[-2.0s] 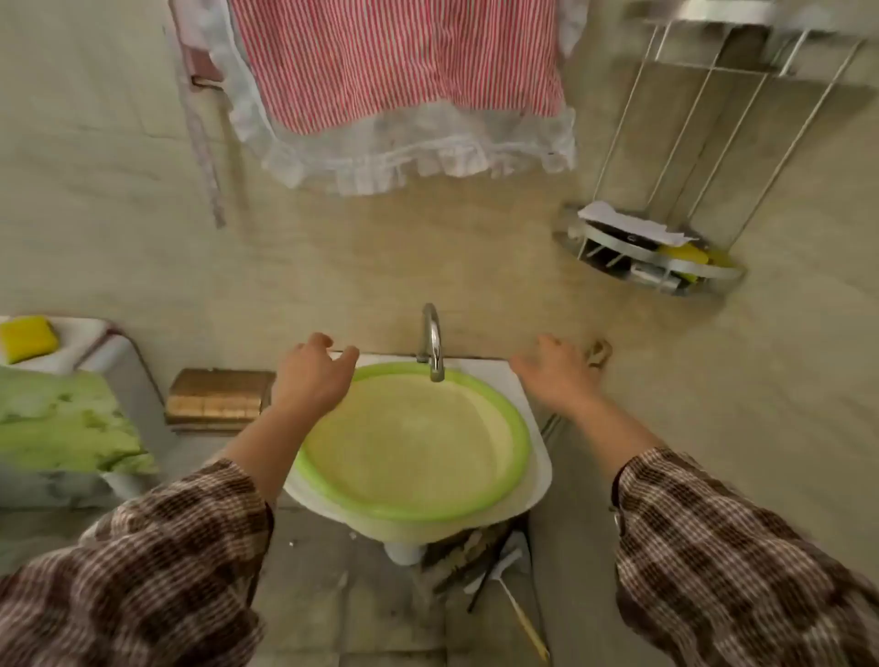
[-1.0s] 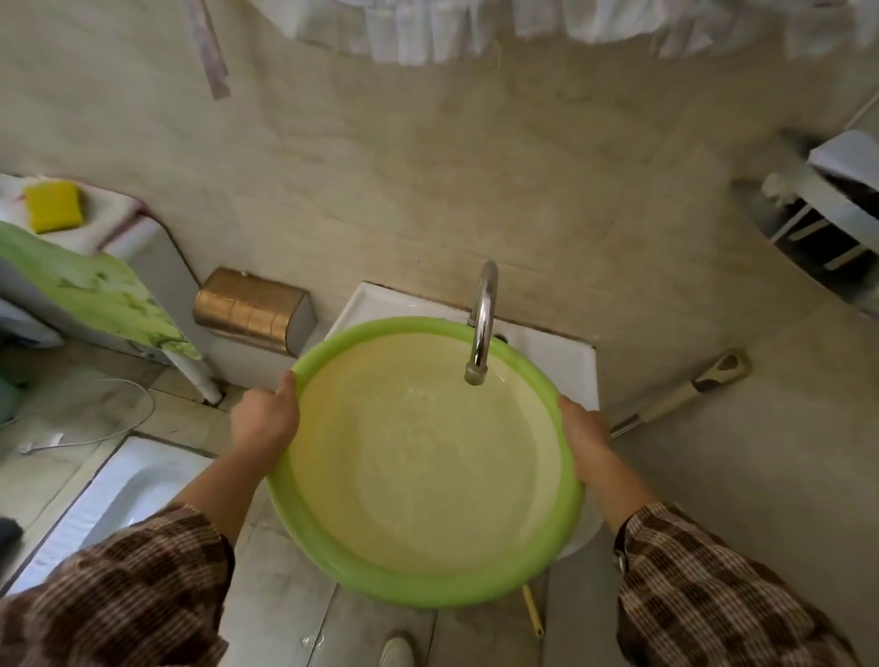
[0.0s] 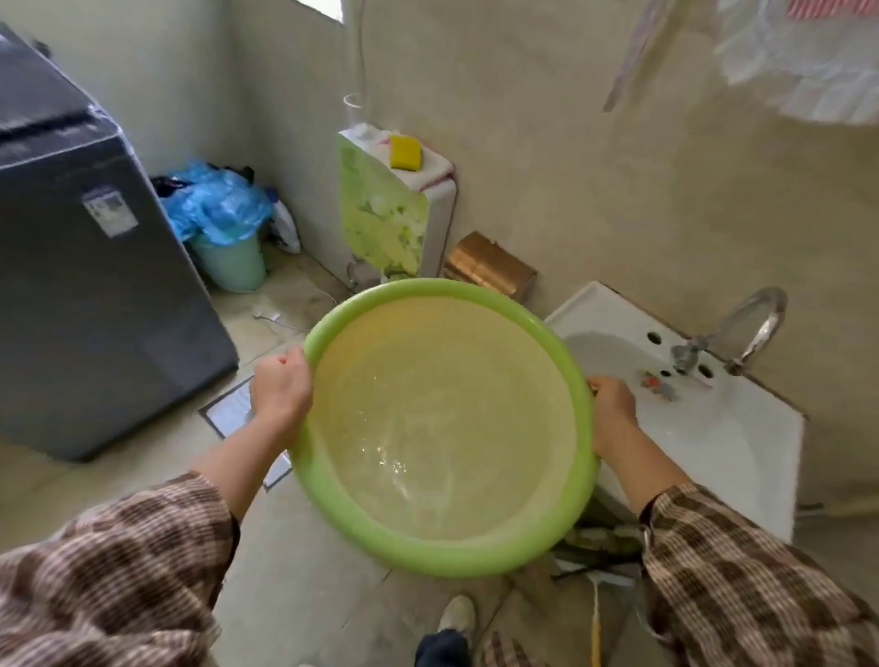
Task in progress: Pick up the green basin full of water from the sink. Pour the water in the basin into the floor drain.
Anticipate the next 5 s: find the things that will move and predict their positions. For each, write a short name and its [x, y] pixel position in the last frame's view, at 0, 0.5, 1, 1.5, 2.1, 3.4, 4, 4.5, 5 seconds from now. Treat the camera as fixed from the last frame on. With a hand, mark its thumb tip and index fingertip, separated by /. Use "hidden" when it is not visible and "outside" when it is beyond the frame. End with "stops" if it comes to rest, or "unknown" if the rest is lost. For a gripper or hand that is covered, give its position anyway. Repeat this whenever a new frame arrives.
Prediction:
green-rimmed plastic basin: [445, 425] [147, 463] outside outside outside outside outside outside outside
left hand: [291, 346]/[302, 376] outside outside outside outside outside outside outside outside
right hand: [586, 390]/[585, 393] [275, 345]/[298, 364] [12, 339]/[43, 359] outside outside [26, 499]/[44, 495] [34, 508]/[40, 502] [17, 476]/[29, 468] [5, 458]/[19, 454]

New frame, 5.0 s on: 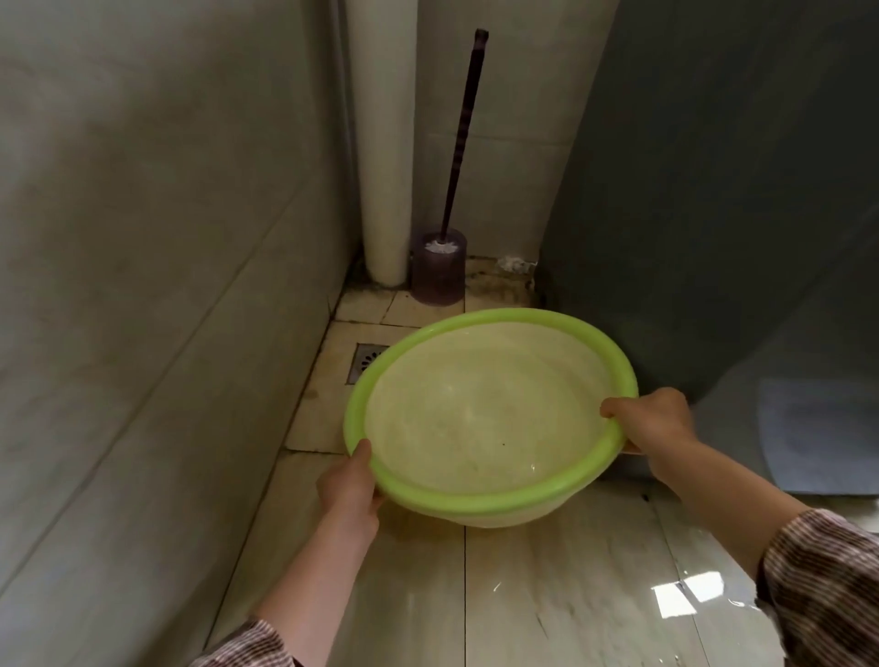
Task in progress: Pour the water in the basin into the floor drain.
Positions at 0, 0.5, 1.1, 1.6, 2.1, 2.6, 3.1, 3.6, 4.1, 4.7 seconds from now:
green-rimmed plastic basin: [490, 414] [491, 388] [493, 372] [494, 369] [491, 369] [494, 367] [491, 362] [490, 362] stops
left hand: [371, 441]/[373, 444] [390, 425]/[383, 425] [401, 420]/[400, 422] [395, 415]/[400, 415] [396, 423]/[399, 425] [398, 415]/[404, 419] [395, 418]/[404, 423] stops
right hand: [600, 407]/[617, 413] [591, 380]/[611, 376] [590, 362]/[608, 345] [596, 353]/[604, 342] [590, 351]/[602, 338] [594, 347]/[607, 336] [589, 338]/[604, 325] [586, 334]/[602, 320] [583, 332]/[598, 321] [578, 330]/[593, 313]

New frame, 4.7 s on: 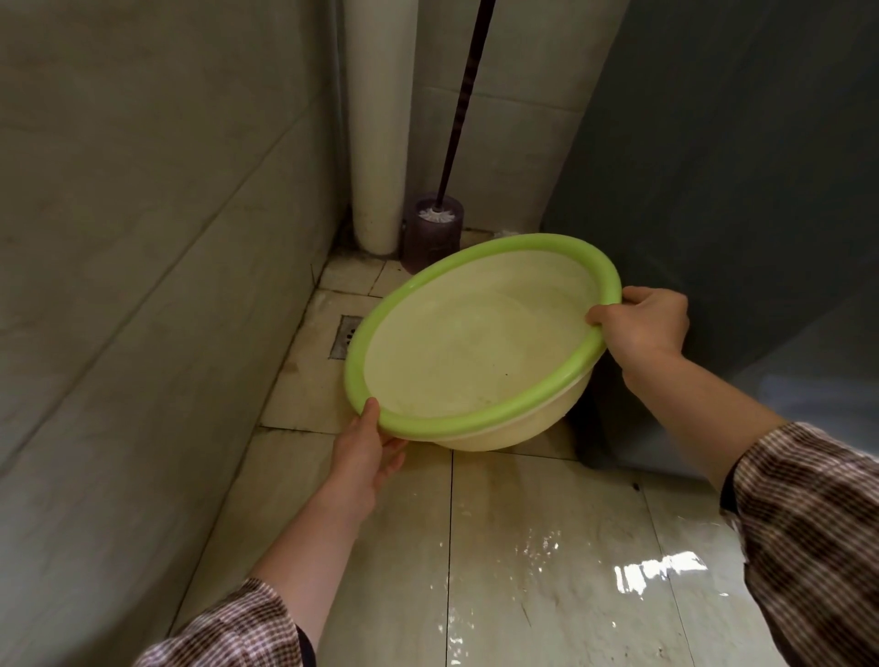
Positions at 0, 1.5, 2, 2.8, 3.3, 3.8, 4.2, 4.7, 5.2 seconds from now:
green-rimmed plastic basin: [482, 340] [477, 337] [475, 333] [484, 325] [485, 311] [479, 306] [478, 308] [480, 310] [483, 291]
left hand: [376, 397]/[386, 406] [374, 398]/[388, 410] [373, 397]/[385, 406] [396, 385]/[405, 395] [417, 389]/[427, 399] [418, 397]/[429, 408] [422, 393]/[422, 397] [424, 400]/[430, 403] [423, 384]/[434, 393]
right hand: [586, 312]/[604, 295] [579, 304]/[595, 286] [574, 293]/[609, 268] [560, 322]/[577, 313] [542, 334]/[580, 286] [541, 327]/[576, 275] [540, 324]/[575, 277] [544, 321]/[578, 271] [548, 303]/[584, 249]

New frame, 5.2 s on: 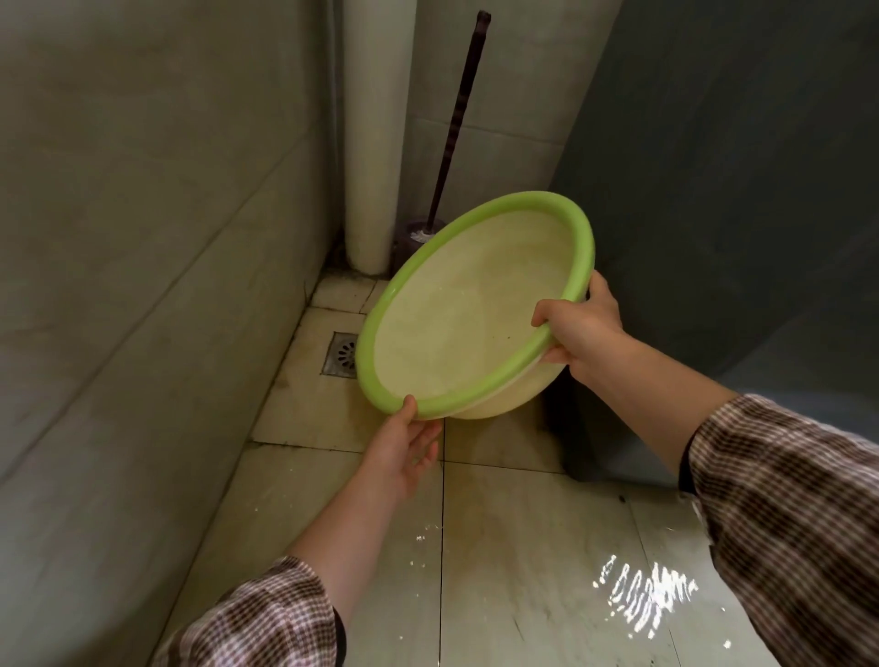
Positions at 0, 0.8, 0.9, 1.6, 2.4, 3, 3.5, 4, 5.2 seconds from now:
green-rimmed plastic basin: [475, 307] [467, 288] [467, 287] [461, 280] [451, 277] [447, 275] [453, 273] [449, 276] [438, 275]
left hand: [418, 396]/[428, 404] [411, 384]/[421, 390] [410, 384]/[421, 389] [407, 374]/[416, 381] [400, 378]/[410, 384] [399, 378]/[409, 386] [405, 378]/[417, 386] [404, 383]/[422, 400] [397, 391]/[407, 400]
right hand: [537, 317]/[568, 268] [528, 298]/[561, 245] [527, 296]/[559, 244] [515, 288]/[548, 236] [504, 283]/[533, 230] [500, 283]/[531, 227] [503, 281]/[533, 223] [494, 284]/[525, 224] [469, 280]/[498, 226]

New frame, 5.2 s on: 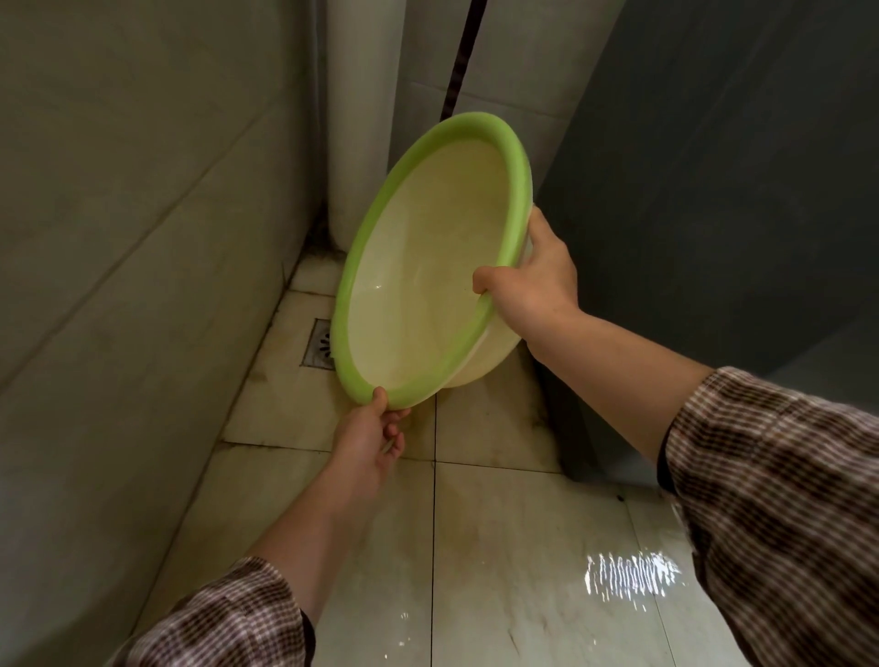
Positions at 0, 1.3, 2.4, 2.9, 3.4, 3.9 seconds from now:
green-rimmed plastic basin: [435, 263] [415, 261] [445, 264] [462, 271] [511, 295] hidden
left hand: [386, 390]/[397, 400] [374, 396]/[388, 405] [417, 416]/[425, 421] [424, 400]/[429, 410] [429, 416]/[417, 438] unknown
right hand: [472, 270]/[506, 207] [409, 274]/[451, 186] [387, 285]/[416, 177] [476, 275]/[526, 197] [576, 265]/[603, 231] unknown

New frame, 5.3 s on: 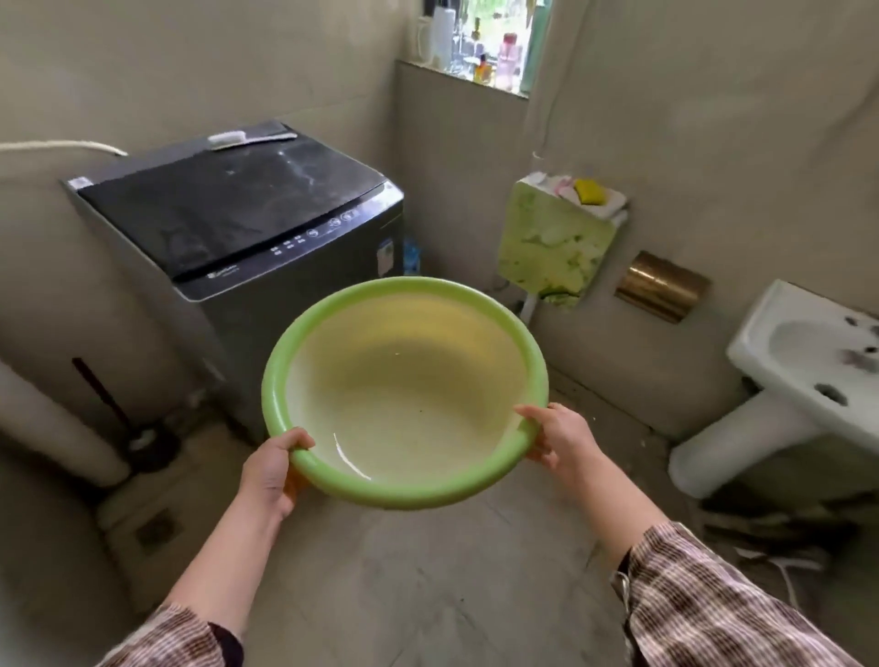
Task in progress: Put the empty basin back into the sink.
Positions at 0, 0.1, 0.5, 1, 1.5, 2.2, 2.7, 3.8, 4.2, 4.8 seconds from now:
green-rimmed plastic basin: [405, 392] [464, 396] [712, 390] [839, 354] outside outside outside outside outside outside
left hand: [315, 445]/[318, 425] [374, 437]/[374, 423] [616, 397]/[611, 389] [749, 333]/[734, 323] [823, 332]/[804, 331] [832, 319]/[801, 316] [825, 316]/[809, 312] [813, 312]/[800, 309] [826, 331]/[830, 319] [870, 359]/[864, 353]
right hand: [512, 411]/[520, 410] [573, 418]/[579, 424] [828, 439]/[829, 437] outside outside outside outside outside outside outside

